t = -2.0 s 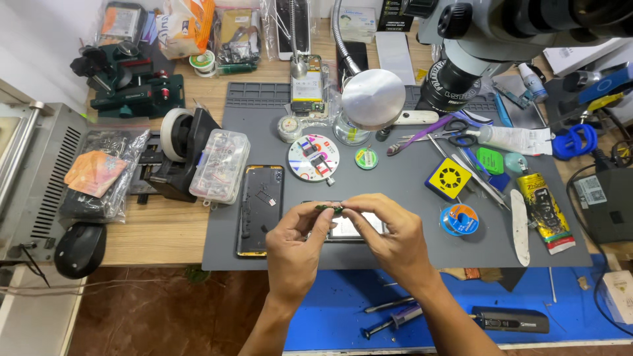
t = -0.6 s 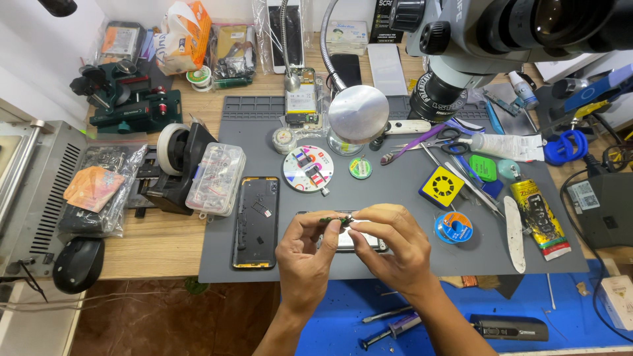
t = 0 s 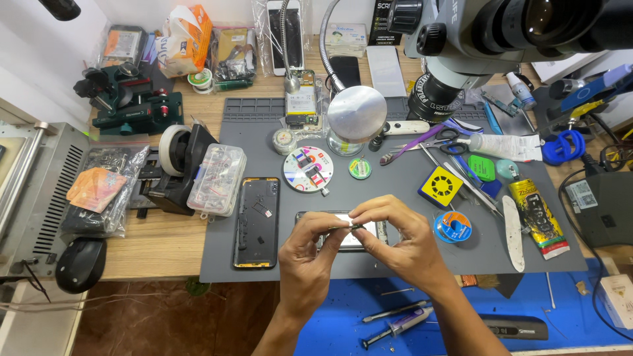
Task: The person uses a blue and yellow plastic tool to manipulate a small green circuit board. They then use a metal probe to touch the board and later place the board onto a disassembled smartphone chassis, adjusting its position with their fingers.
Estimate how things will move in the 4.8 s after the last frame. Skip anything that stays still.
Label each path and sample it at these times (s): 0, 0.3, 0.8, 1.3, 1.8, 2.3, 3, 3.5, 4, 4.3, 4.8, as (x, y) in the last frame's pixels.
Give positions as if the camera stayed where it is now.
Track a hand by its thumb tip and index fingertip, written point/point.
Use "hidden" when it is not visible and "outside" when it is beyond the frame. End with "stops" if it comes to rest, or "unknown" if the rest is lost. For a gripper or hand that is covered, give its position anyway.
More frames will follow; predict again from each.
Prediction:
small green circuit board: (343, 227) (345, 232) (345, 245) (342, 261) (333, 243) (328, 240) (345, 252) (341, 250) (337, 243) stops
left hand: (345, 231)/(347, 226) (346, 236)/(349, 228) (339, 245)/(345, 245) (328, 258)/(344, 261) (332, 245)/(334, 238) (319, 242)/(323, 237) (337, 253)/(347, 252) (334, 250)/(342, 246) (329, 246)/(331, 241) (333, 245)/(335, 240) (336, 243)/(336, 238)
right hand: (355, 232)/(357, 225) (353, 232)/(351, 215) (350, 240)/(351, 228) (350, 250)/(349, 246) (351, 242)/(350, 235) (360, 227)/(355, 215) (365, 239)/(351, 232) (371, 246)/(349, 234) (365, 237)/(352, 226) (359, 243)/(351, 233) (356, 244)/(350, 233)

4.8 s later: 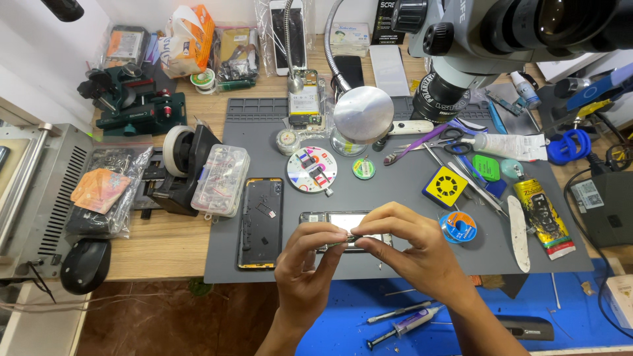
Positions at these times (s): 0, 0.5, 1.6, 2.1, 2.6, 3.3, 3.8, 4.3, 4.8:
small green circuit board: (342, 241) (340, 242) (345, 245) (332, 243) (197, 216) (333, 219) (369, 217) (369, 213) (366, 218)
left hand: (341, 244)/(342, 238) (340, 243)/(341, 240) (343, 246)/(345, 243) (334, 244)/(337, 242) (200, 220)/(195, 210) (331, 227)/(330, 215) (368, 228)/(372, 214) (369, 226)/(374, 209) (367, 223)/(366, 216)
right hand: (361, 244)/(355, 234) (350, 256)/(354, 219) (352, 252)/(356, 227) (341, 256)/(343, 230) (266, 247)/(272, 236) (349, 212)/(347, 223) (382, 216)/(375, 222) (379, 225)/(380, 220) (377, 233)/(382, 207)

